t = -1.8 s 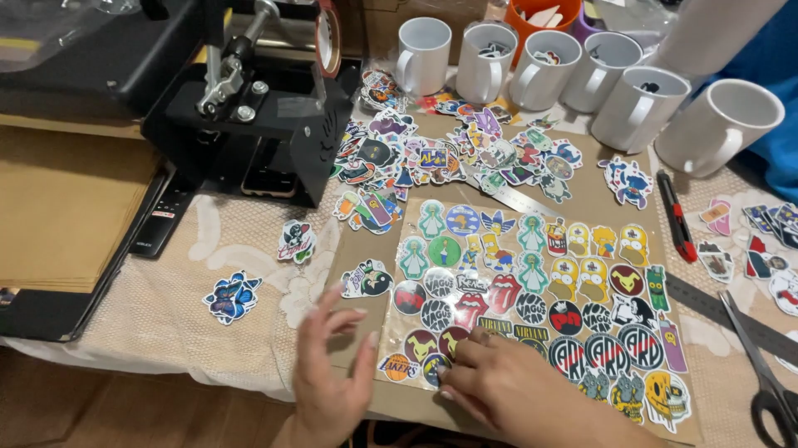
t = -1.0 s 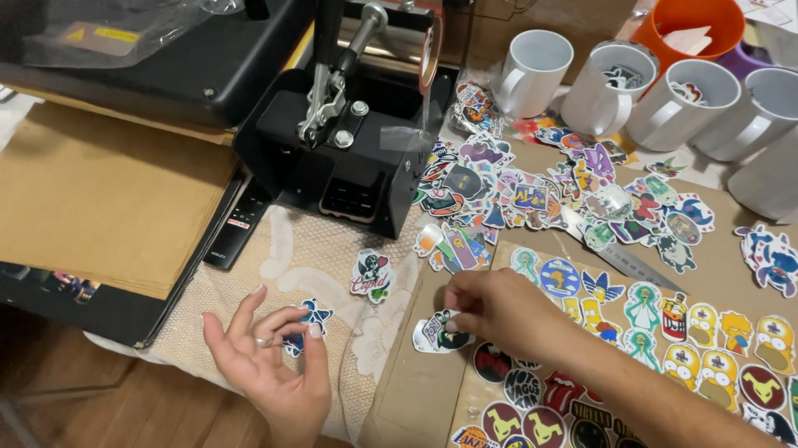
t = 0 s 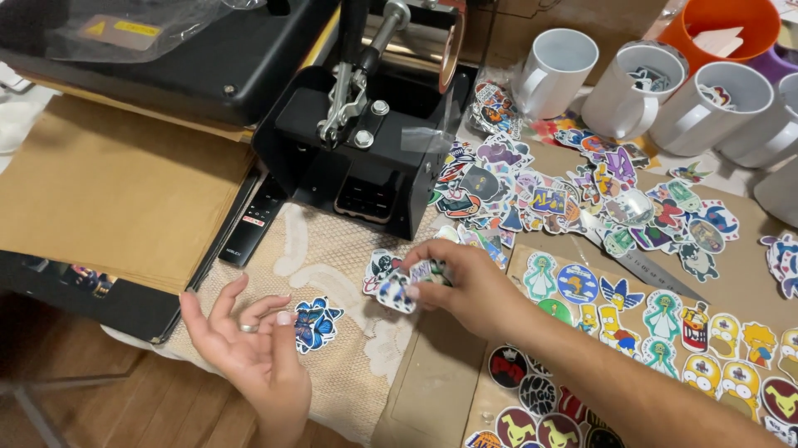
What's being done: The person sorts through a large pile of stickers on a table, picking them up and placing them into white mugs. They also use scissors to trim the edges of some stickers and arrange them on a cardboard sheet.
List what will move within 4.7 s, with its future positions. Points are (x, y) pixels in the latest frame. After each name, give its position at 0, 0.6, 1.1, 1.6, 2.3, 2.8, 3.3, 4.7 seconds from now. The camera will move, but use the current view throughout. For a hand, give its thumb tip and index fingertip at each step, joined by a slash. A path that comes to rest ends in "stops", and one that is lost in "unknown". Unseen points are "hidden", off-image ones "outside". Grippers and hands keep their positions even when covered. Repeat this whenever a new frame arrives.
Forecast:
sticker of blue-shirted figures: (395, 294) (586, 371) (632, 292) (595, 277) (497, 319) (436, 345) (443, 339) (420, 325)
green and black cartoon sticker: (430, 274) (578, 375) outside outside (607, 338) (462, 349) (462, 349) hidden
grey-green creature sticker: (698, 263) (698, 263) (698, 263) (698, 263) (698, 263) (698, 263) (692, 263) (447, 342)
left hand: (284, 313)/(186, 295) (517, 376)/(446, 265) (511, 266)/(481, 182) (493, 247)/(472, 174) (543, 325)/(517, 228) (406, 340)/(374, 248) (423, 331)/(383, 245) (389, 316)/(333, 250)
right hand: (408, 290)/(404, 272) (529, 378)/(534, 363) (764, 447)/(710, 416) outside/(753, 435) (597, 339)/(590, 309) (719, 267)/(716, 251) (665, 270)/(683, 253) (498, 300)/(496, 294)

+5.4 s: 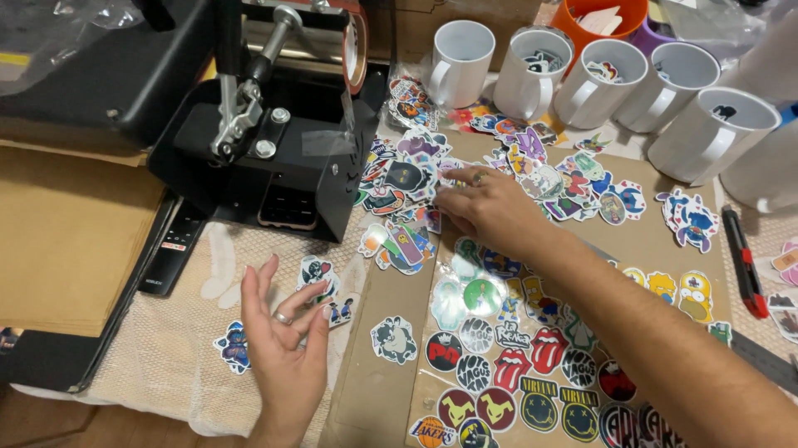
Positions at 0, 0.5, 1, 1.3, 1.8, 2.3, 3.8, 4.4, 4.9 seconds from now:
sticker of blue-shirted figures: (340, 311) (339, 311) (340, 301) (337, 299) (330, 303) (330, 311) (432, 366) (522, 436) (523, 438)
Daffy Duck sticker: hidden (569, 188) outside (525, 436) (559, 437) outside (421, 322) stops
left hand: (324, 317)/(248, 264) (324, 311)/(249, 271) (321, 292)/(246, 266) (316, 292)/(241, 268) (310, 296)/(233, 270) (310, 308)/(225, 280) (408, 350)/(331, 276) (405, 327)/(340, 275) (394, 314)/(336, 258)
right hand: (448, 207)/(440, 205) (592, 183)/(585, 181) outside outside outside outside (453, 362)/(457, 334) (556, 435)/(556, 418) (545, 433)/(549, 403)

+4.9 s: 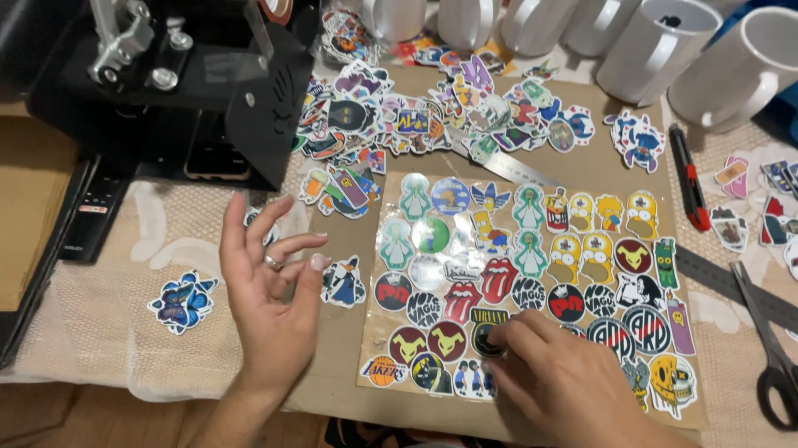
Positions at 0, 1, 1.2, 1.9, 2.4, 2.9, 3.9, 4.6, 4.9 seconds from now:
sticker of blue-shirted figures: (473, 378) (496, 372) (496, 372) (496, 372) (483, 358) (501, 332) (507, 336) (519, 357) (527, 401)
small piece of clear tape: hidden (438, 161) (445, 155) hidden hidden hidden hidden (529, 313) (541, 292)
left hand: (315, 259)/(239, 200) (397, 206)/(393, 119) (405, 207)/(398, 121) (508, 344)/(525, 310) (518, 374)/(543, 370) (510, 312)/(462, 249) (515, 330)/(463, 266) (535, 347)/(465, 241) (536, 392)/(520, 282)
right hand: (488, 368)/(492, 340) (443, 173)/(436, 166) (452, 164)/(452, 178) (550, 411)/(544, 403) (568, 405)/(565, 401) (529, 358)/(534, 362) (523, 340)/(549, 348) (554, 322)/(552, 331) (561, 306)/(549, 291)

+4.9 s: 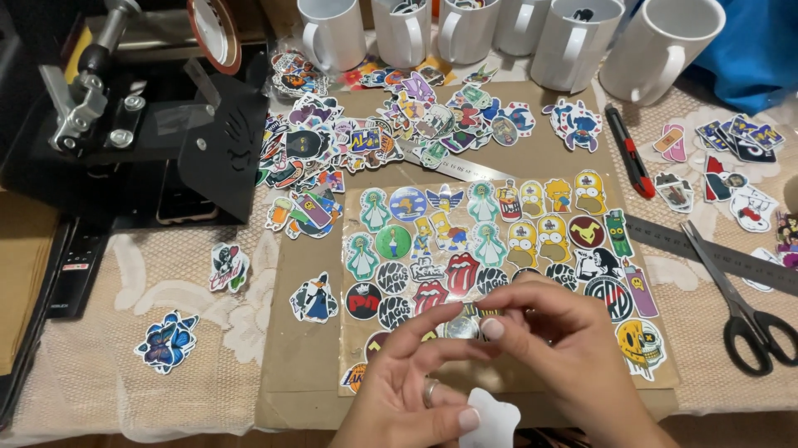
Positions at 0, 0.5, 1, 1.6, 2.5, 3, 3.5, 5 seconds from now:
sticker of blue-shirted figures: (490, 421) (497, 406) (504, 403) (485, 387) (468, 369) (460, 375) (462, 370) hidden
purple lighter sticker with blue sticker bunch: (312, 209) (312, 209) (312, 209) (312, 209) (312, 209) (312, 209) (312, 209) (312, 240)
left hand: (471, 416)/(455, 305) (483, 401)/(454, 306) (489, 396)/(424, 283) (454, 376)/(402, 276) (405, 340)/(375, 268) (429, 400)/(425, 399) (466, 440)/(445, 377) (295, 296)/(276, 274)
right hand: (490, 325)/(480, 310) (469, 331)/(466, 320) (478, 309)/(479, 307) (503, 430)/(487, 399) (488, 368)/(477, 358) (467, 368)/(458, 316) (483, 371)/(467, 353) (325, 271)/(325, 225)

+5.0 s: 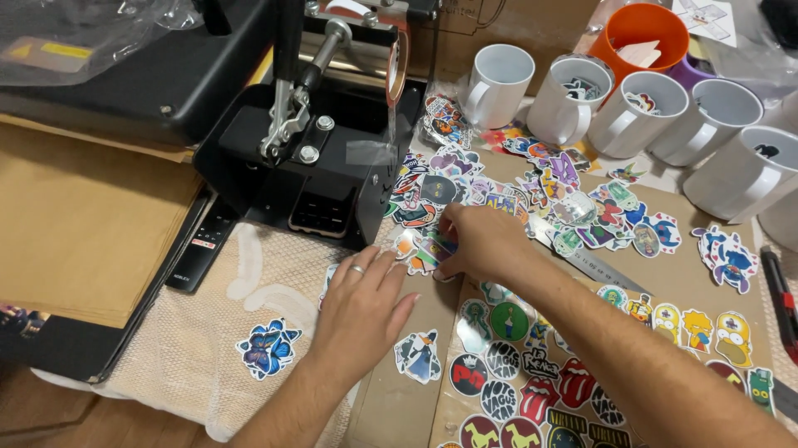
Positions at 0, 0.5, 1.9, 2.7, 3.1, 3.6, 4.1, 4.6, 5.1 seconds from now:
purple lighter sticker with blue sticker bunch: (436, 246) (446, 223) (421, 251) (414, 251) (416, 257) (419, 256) (420, 257) stops
basketball hoop sticker: hidden hidden hidden (571, 335) outside outside (631, 422) outside outside
left hand: (416, 295)/(403, 268) (402, 282)/(401, 258) (407, 252)/(398, 237) (395, 252)/(382, 241) (396, 256)/(383, 245) (398, 256)/(385, 243) (401, 257)/(388, 243) (404, 257)/(393, 243) (407, 255)/(394, 241)
right hand: (438, 279)/(446, 235) (444, 234)/(456, 223) (427, 251)/(425, 217) (572, 319)/(579, 319) outside/(614, 443) outside (642, 439)/(616, 402) outside outside

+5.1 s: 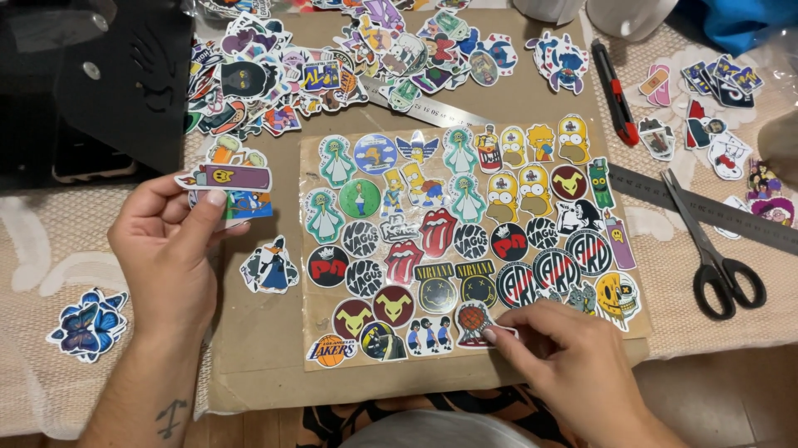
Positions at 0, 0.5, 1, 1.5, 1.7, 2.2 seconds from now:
basketball hoop sticker: (480, 325) (480, 324) (494, 325) (485, 350) (505, 304) (492, 328)
right hand: (492, 335)/(497, 333) (533, 329)/(536, 321) (522, 400)/(513, 350) (479, 346)/(466, 326) (516, 301)/(513, 284) (508, 344)/(512, 318)

